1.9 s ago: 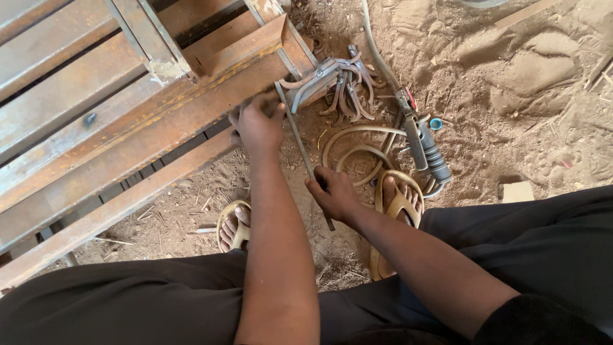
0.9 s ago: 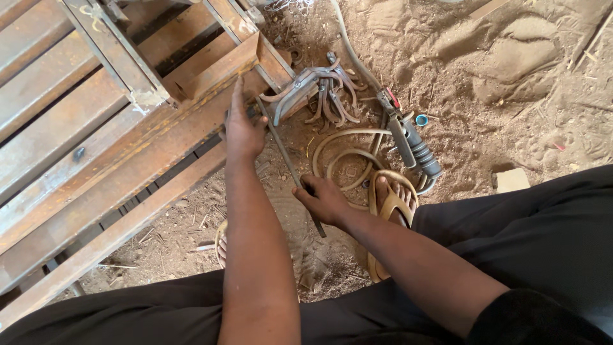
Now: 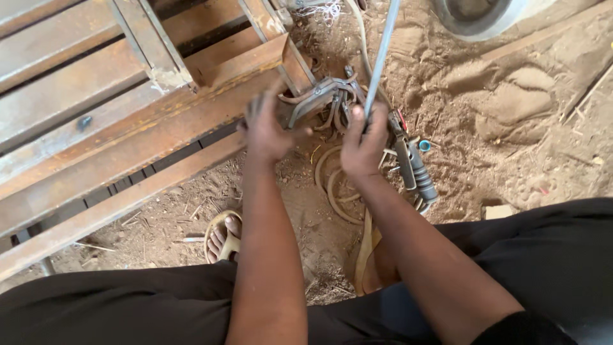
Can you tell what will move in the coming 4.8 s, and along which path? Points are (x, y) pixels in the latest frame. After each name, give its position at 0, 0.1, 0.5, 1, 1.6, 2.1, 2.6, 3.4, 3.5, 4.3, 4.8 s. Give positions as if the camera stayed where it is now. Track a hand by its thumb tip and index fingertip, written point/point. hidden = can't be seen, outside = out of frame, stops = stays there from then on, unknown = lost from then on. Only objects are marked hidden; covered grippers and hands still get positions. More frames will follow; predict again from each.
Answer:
long grey metal chisel rod: (379, 62) (374, 60) (328, 94) (338, 78) (339, 78) (331, 89) (327, 96) (340, 81) (325, 96) (288, 115) (284, 116)
left hand: (308, 138)/(282, 84) (309, 143)/(288, 83) (304, 138)/(278, 85) (304, 138)/(274, 84) (304, 136)/(272, 84) (304, 134)/(275, 84) (305, 136)/(274, 89) (305, 135)/(273, 87) (304, 136)/(273, 87) (268, 97)/(266, 96) (281, 125)/(275, 117)
right hand: (359, 107)/(358, 112) (356, 106)/(358, 109) (341, 134)/(345, 140) (349, 125)/(345, 135) (345, 126)/(342, 134) (342, 132)/(338, 146) (338, 132)/(337, 144) (344, 124)/(340, 132) (333, 132)/(332, 138) (280, 145)/(282, 127) (273, 150)/(281, 125)

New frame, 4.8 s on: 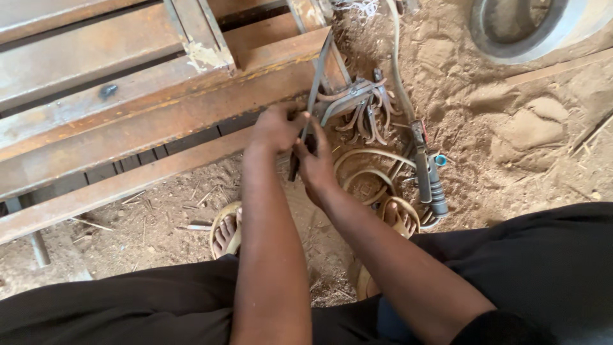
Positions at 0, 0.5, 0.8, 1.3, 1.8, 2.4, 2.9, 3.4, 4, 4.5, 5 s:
right hand: (295, 140)/(305, 116) (284, 147)/(297, 117) (282, 144)/(293, 118) (281, 142)/(290, 120) (280, 146)/(293, 117) (280, 143)/(291, 119) (282, 141)/(298, 112) (281, 141)/(290, 117) (283, 143)/(295, 115) (278, 145)/(297, 109) (280, 142)/(293, 115)

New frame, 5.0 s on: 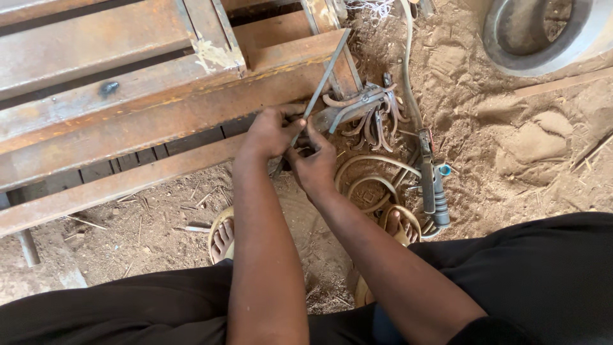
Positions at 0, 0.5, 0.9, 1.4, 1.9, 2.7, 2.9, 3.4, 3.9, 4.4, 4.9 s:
long grey metal chisel rod: (313, 103) (311, 104) (311, 100) (292, 103) (295, 99) (293, 98) (292, 97) (290, 96) stops
left hand: (304, 124)/(301, 111) (305, 126)/(299, 112) (306, 131)/(300, 110) (300, 110)/(290, 106) (296, 106)/(287, 98) (294, 107)/(285, 99) (294, 107)/(284, 100) (293, 104)/(283, 99) (293, 102)/(283, 97) (291, 100)/(282, 95) (291, 98)/(281, 93)
right hand: (284, 144)/(297, 117) (285, 141)/(293, 118) (287, 148)/(296, 121) (353, 92)/(358, 85) (609, 80)/outside (493, 144)/(501, 76) (491, 148)/(500, 84) (487, 151)/(497, 87) (486, 162)/(496, 96) (488, 168)/(494, 104) (489, 169)/(499, 109)

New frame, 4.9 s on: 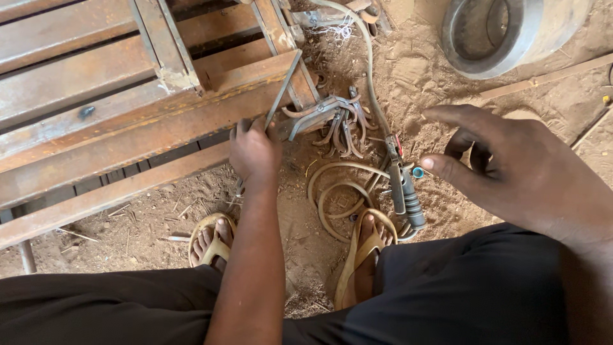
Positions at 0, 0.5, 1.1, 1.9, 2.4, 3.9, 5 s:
right hand: (423, 169)/(431, 116) (423, 173)/(427, 116) (431, 177)/(437, 120) (431, 179)/(441, 126) (430, 176)/(438, 121) (436, 182)/(438, 121) (423, 197)/(426, 125)

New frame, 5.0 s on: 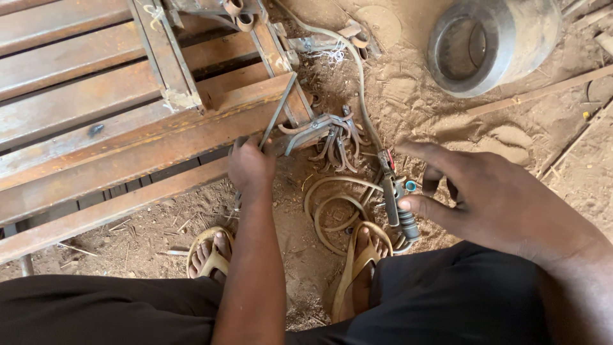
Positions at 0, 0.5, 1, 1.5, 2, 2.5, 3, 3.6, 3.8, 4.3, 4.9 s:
long grey metal chisel rod: (263, 141) (265, 140) (267, 142) (269, 143) (266, 142) (269, 132) (390, 108) (485, 88) (419, 105) (358, 78) (353, 101)
left hand: (268, 141)/(260, 138) (270, 141)/(262, 139) (271, 144)/(264, 139) (273, 148)/(268, 142) (268, 146)/(265, 142) (275, 133)/(268, 133) (388, 124)/(386, 109) (320, 141)/(299, 116) (295, 167)/(266, 127) (293, 175)/(284, 120) (296, 174)/(285, 129)
right hand: (402, 205)/(403, 142) (395, 210)/(393, 143) (394, 208)/(392, 145) (399, 210)/(395, 147) (395, 208)/(390, 146) (399, 213)/(394, 152) (423, 136)/(474, 57) (484, 80)/(478, 74) (388, 119)/(379, 120) (338, 81)/(338, 80) (328, 107)/(331, 104)

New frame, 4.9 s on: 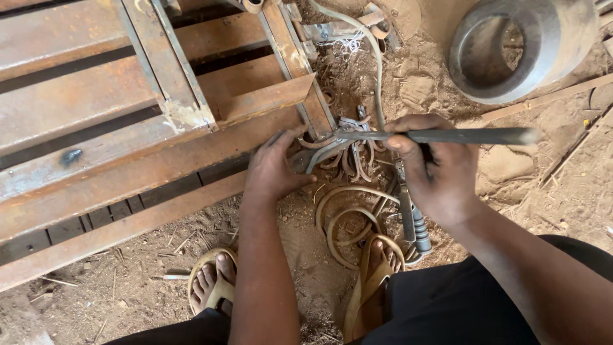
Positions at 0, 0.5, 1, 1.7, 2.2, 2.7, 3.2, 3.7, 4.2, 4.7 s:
long grey metal chisel rod: (426, 136) (426, 137) (404, 136) (414, 134) (410, 143) (408, 140) (420, 148) (413, 143) (448, 131) (408, 134)
right hand: (391, 137)/(394, 132) (388, 138)/(387, 130) (388, 135)/(388, 129) (388, 132)/(387, 131) (387, 144)/(385, 139) (386, 143)/(386, 138) (386, 148)/(383, 143) (387, 145)/(385, 140) (400, 132)/(396, 127) (386, 130)/(383, 130)

